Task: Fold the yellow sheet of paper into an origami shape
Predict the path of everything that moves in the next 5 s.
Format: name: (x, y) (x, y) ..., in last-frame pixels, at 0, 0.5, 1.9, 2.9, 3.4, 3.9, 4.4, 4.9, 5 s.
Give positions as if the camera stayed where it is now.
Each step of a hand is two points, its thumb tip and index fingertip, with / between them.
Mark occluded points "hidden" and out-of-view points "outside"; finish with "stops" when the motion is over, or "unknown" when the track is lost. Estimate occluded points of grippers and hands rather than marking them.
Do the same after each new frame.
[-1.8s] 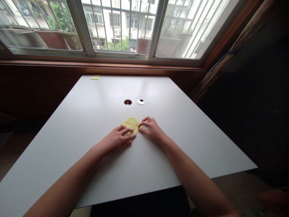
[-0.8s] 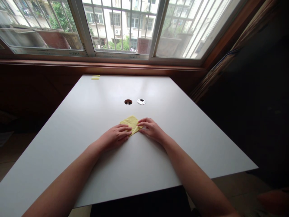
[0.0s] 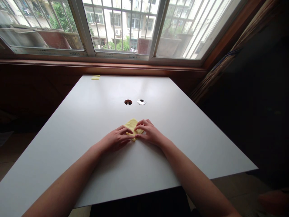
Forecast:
yellow origami paper: (133, 128) (133, 131) (130, 138) (132, 137) (131, 137) (129, 137) (133, 130) (135, 129) (135, 130)
left hand: (128, 140)/(136, 137) (125, 131)/(131, 125) (127, 133)/(132, 127) (131, 140)/(134, 129) (129, 136)/(132, 124) (127, 132)/(124, 132) (128, 133)/(131, 131) (130, 141)/(137, 135) (130, 141)/(137, 137)
right hand: (136, 136)/(135, 132) (138, 137)/(136, 133) (135, 144)/(135, 139) (138, 147)/(137, 142) (135, 147)/(138, 143) (135, 148)/(136, 141) (135, 138)/(135, 131) (138, 131)/(138, 130) (138, 131)/(138, 130)

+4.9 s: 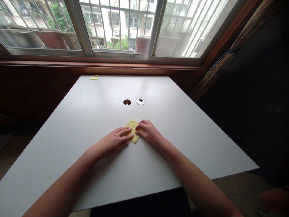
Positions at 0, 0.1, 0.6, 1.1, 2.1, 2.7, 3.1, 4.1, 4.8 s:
left hand: (128, 143)/(135, 137) (128, 143)/(135, 138) (126, 143)/(135, 141) (126, 143)/(136, 141) (130, 148)/(136, 140) (124, 145)/(131, 141) (127, 145)/(134, 142) (129, 139)/(132, 129) (127, 135)/(132, 124)
right hand: (137, 132)/(137, 131) (137, 133)/(136, 131) (138, 139)/(136, 133) (137, 137)/(135, 132) (135, 132)/(130, 128) (135, 133)/(131, 127) (135, 133)/(132, 127) (138, 129)/(133, 125) (139, 127)/(135, 116)

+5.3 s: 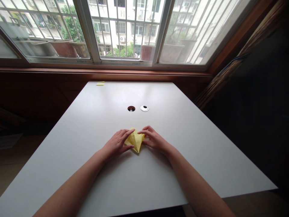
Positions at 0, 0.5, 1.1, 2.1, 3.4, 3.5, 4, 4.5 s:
left hand: (133, 146)/(135, 130) (132, 146)/(130, 142) (136, 155)/(135, 150) (135, 152)/(134, 153) (134, 145)/(132, 147) (133, 145)/(132, 147) (132, 143)/(132, 144) (131, 141)/(131, 142)
right hand: (143, 142)/(138, 134) (143, 147)/(142, 142) (143, 147)/(142, 141) (142, 146)/(142, 134) (138, 149)/(139, 145) (137, 149)/(138, 144) (137, 146)/(135, 138) (138, 144)/(136, 140)

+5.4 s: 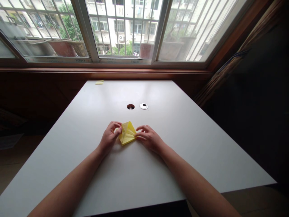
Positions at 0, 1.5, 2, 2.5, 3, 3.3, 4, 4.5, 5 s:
yellow origami paper: (128, 133) (128, 131) (130, 132) (131, 134) (130, 135) (129, 141) (134, 140) stops
left hand: (121, 128)/(121, 130) (125, 137)/(123, 135) (124, 133)/(125, 132) (125, 136)/(126, 136) (127, 137)/(129, 130) (122, 137)/(134, 133) (127, 143)/(131, 133) (127, 147)/(132, 132) (128, 146)/(132, 133)
right hand: (138, 138)/(135, 138) (136, 140)/(130, 136) (133, 144)/(129, 135) (131, 146)/(127, 136) (132, 145)/(129, 141) (132, 150)/(129, 147) (138, 145)/(134, 145) stops

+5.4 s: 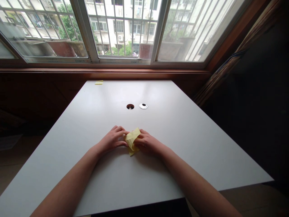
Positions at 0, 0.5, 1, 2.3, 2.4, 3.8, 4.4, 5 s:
yellow origami paper: (132, 140) (132, 141) (134, 137) (129, 135) stops
left hand: (128, 145)/(131, 134) (128, 141)/(129, 136) (128, 139)/(128, 132) (123, 134)/(122, 132) (122, 133)/(121, 131) (125, 136)/(130, 132) (127, 138)/(131, 133) (130, 143)/(129, 123)
right hand: (136, 145)/(134, 147) (135, 149)/(131, 143) (137, 141)/(132, 136) (137, 142)/(134, 137) (138, 139)/(136, 134) (136, 138)/(134, 137) stops

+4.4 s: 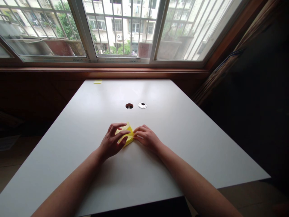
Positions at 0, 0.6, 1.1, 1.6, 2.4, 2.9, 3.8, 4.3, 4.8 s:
yellow origami paper: (127, 135) (127, 135) (127, 135) (128, 140) (127, 140) (127, 139) (130, 137) (132, 130) (130, 130)
left hand: (126, 138)/(130, 133) (129, 143)/(127, 122) (129, 144)/(125, 121) (129, 151)/(126, 122) (126, 135)/(124, 120) (124, 131)/(125, 123) (133, 150)/(136, 133) (129, 140)/(136, 136) (127, 137)/(127, 137)
right hand: (134, 138)/(134, 139) (135, 138)/(135, 138) (134, 138)/(131, 132) (134, 141)/(131, 135) (134, 140)/(134, 140) (135, 141)/(134, 141) (135, 139)/(135, 138) stops

